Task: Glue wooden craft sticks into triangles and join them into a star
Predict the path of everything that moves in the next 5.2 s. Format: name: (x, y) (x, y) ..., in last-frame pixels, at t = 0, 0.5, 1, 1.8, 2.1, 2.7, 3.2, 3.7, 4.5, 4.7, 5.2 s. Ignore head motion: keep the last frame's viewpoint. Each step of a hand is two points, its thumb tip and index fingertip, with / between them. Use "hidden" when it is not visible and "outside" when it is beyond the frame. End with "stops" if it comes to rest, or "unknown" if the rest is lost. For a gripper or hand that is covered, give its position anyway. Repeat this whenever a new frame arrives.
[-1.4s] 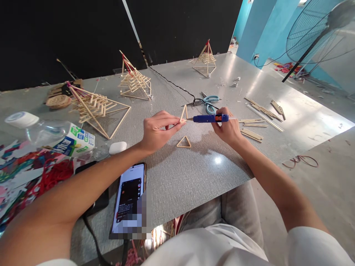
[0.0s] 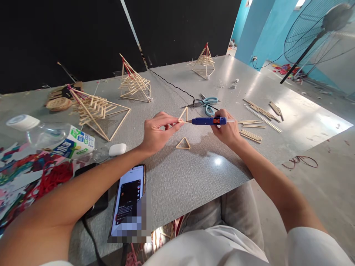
blue hot glue gun: (209, 121) (208, 122) (211, 122) (221, 111) (218, 111) (215, 115) (210, 120) (209, 121) stops
small wooden stick triangle: (184, 116) (182, 113) (182, 113) (184, 116) (185, 119) (183, 124) (184, 128) stops
left hand: (183, 124)/(184, 124) (179, 119)/(179, 117) (180, 115)/(177, 115) (182, 119)/(179, 117) (181, 119)/(180, 122) (183, 120)/(180, 123) (186, 122)/(182, 126) stops
right hand: (212, 120)/(213, 118) (211, 121)/(213, 119) (212, 119)/(215, 118) (216, 116)/(221, 113) (216, 117)/(219, 114) (214, 120)/(216, 116) (211, 122)/(213, 118) stops

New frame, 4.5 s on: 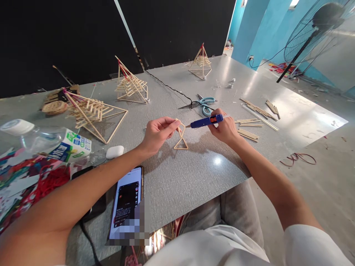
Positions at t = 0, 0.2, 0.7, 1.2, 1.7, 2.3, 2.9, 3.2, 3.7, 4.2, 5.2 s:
blue hot glue gun: (206, 121) (206, 121) (205, 123) (205, 123) (204, 124) (209, 119) (206, 123) (206, 122) (211, 119) (215, 118) (215, 118)
right hand: (208, 122)/(210, 118) (209, 122)/(210, 117) (207, 123)/(209, 120) (208, 122)/(209, 120) (207, 123)/(208, 120) (210, 121)/(211, 116) (208, 124)/(209, 119) (207, 123)/(209, 118) (209, 121)/(214, 116) (209, 120)/(217, 116) (211, 120)/(217, 116)

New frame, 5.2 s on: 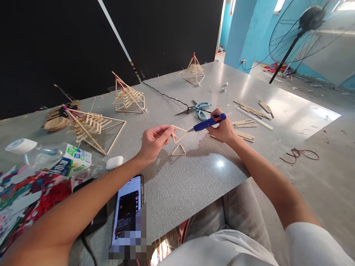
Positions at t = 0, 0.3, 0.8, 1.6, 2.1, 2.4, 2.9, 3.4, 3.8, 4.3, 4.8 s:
blue hot glue gun: (210, 122) (209, 122) (207, 122) (202, 126) (202, 124) (206, 121) (208, 122) (202, 126) (201, 127) (199, 129) (210, 116)
right hand: (206, 124)/(211, 120) (204, 125)/(211, 121) (201, 128)/(206, 125) (196, 135)/(202, 133) (194, 135)/(203, 135) (197, 130)/(205, 130) (203, 125)/(209, 121) (201, 128)/(205, 122) (201, 128)/(205, 124) (199, 129)/(203, 125) (206, 120)/(209, 118)

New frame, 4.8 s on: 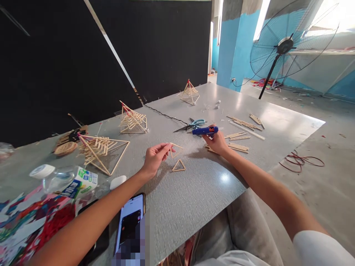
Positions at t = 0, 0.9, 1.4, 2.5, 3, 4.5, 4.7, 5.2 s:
blue hot glue gun: (205, 131) (193, 141) (190, 144) (192, 148) (194, 148) (191, 150) (191, 150) (190, 147)
small wooden stick triangle: (175, 149) (172, 158) hidden hidden hidden (171, 164) (168, 161) (172, 158)
left hand: (173, 144)/(174, 149) (180, 161)/(178, 157) (177, 161)/(177, 160) (175, 159)/(173, 161) (174, 159)/(173, 160) (177, 165)/(167, 164) (176, 162)/(165, 160) (174, 161)/(171, 157)
right hand: (202, 135)/(205, 132) (200, 141)/(196, 136) (196, 145)/(194, 140) (201, 146)/(195, 141) (203, 144)/(196, 139) (202, 145)/(192, 143) (202, 146)/(193, 143) (198, 147)/(194, 141)

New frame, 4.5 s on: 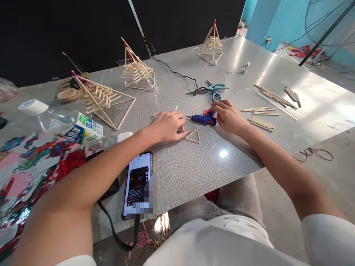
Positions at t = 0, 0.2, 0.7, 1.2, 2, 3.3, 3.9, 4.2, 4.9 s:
blue hot glue gun: (205, 119) (205, 119) (203, 115) (199, 104) (201, 93) (198, 96) (198, 96) (196, 99) (192, 108)
small wooden stick triangle: (181, 129) (178, 126) (182, 123) (185, 124) (189, 124) (189, 126) (191, 132) (193, 133) (191, 128)
small wooden stick triangle: (194, 137) (194, 137) (194, 137) (194, 137) (194, 137) (193, 129) (193, 137) (197, 137) (193, 132)
left hand: (187, 131)/(177, 129) (186, 129)/(174, 124) (184, 127)/(181, 122) (176, 123)/(176, 121) (191, 132)/(189, 128) (187, 127)/(190, 121) (191, 132)/(194, 123) (194, 135)/(193, 125) (196, 121)/(195, 126)
right hand: (218, 115)/(207, 112) (218, 116)/(207, 112) (212, 117)/(209, 110) (205, 109)/(206, 106) (205, 104)/(205, 98) (204, 106)/(203, 100) (203, 106)/(203, 100) (202, 107)/(202, 102) (201, 113)/(202, 109)

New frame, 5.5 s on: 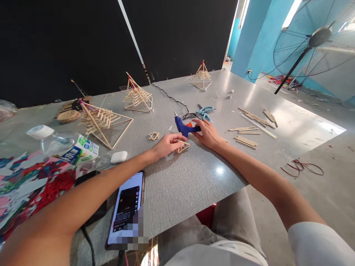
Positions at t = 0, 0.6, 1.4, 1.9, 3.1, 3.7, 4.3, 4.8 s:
small wooden stick triangle: (183, 146) (187, 149) (188, 143) (185, 140) (185, 149) (182, 140) (189, 147) (193, 153)
small wooden stick triangle: (183, 149) (186, 155) (188, 148) (188, 145) (190, 150) (184, 144) (191, 151) (195, 157)
left hand: (185, 145)/(187, 142) (188, 147)/(190, 144) (187, 144)/(187, 136) (188, 142)/(186, 134) (193, 149)/(193, 155) (190, 141)/(187, 148) (193, 151)/(190, 152) (192, 153)/(193, 152)
right hand: (192, 132)/(190, 122) (193, 134)/(189, 127) (191, 133)/(191, 138) (188, 140)/(193, 144) (189, 133)/(190, 150) (189, 137)/(189, 140) (194, 147)/(196, 151) (196, 162)/(198, 161)

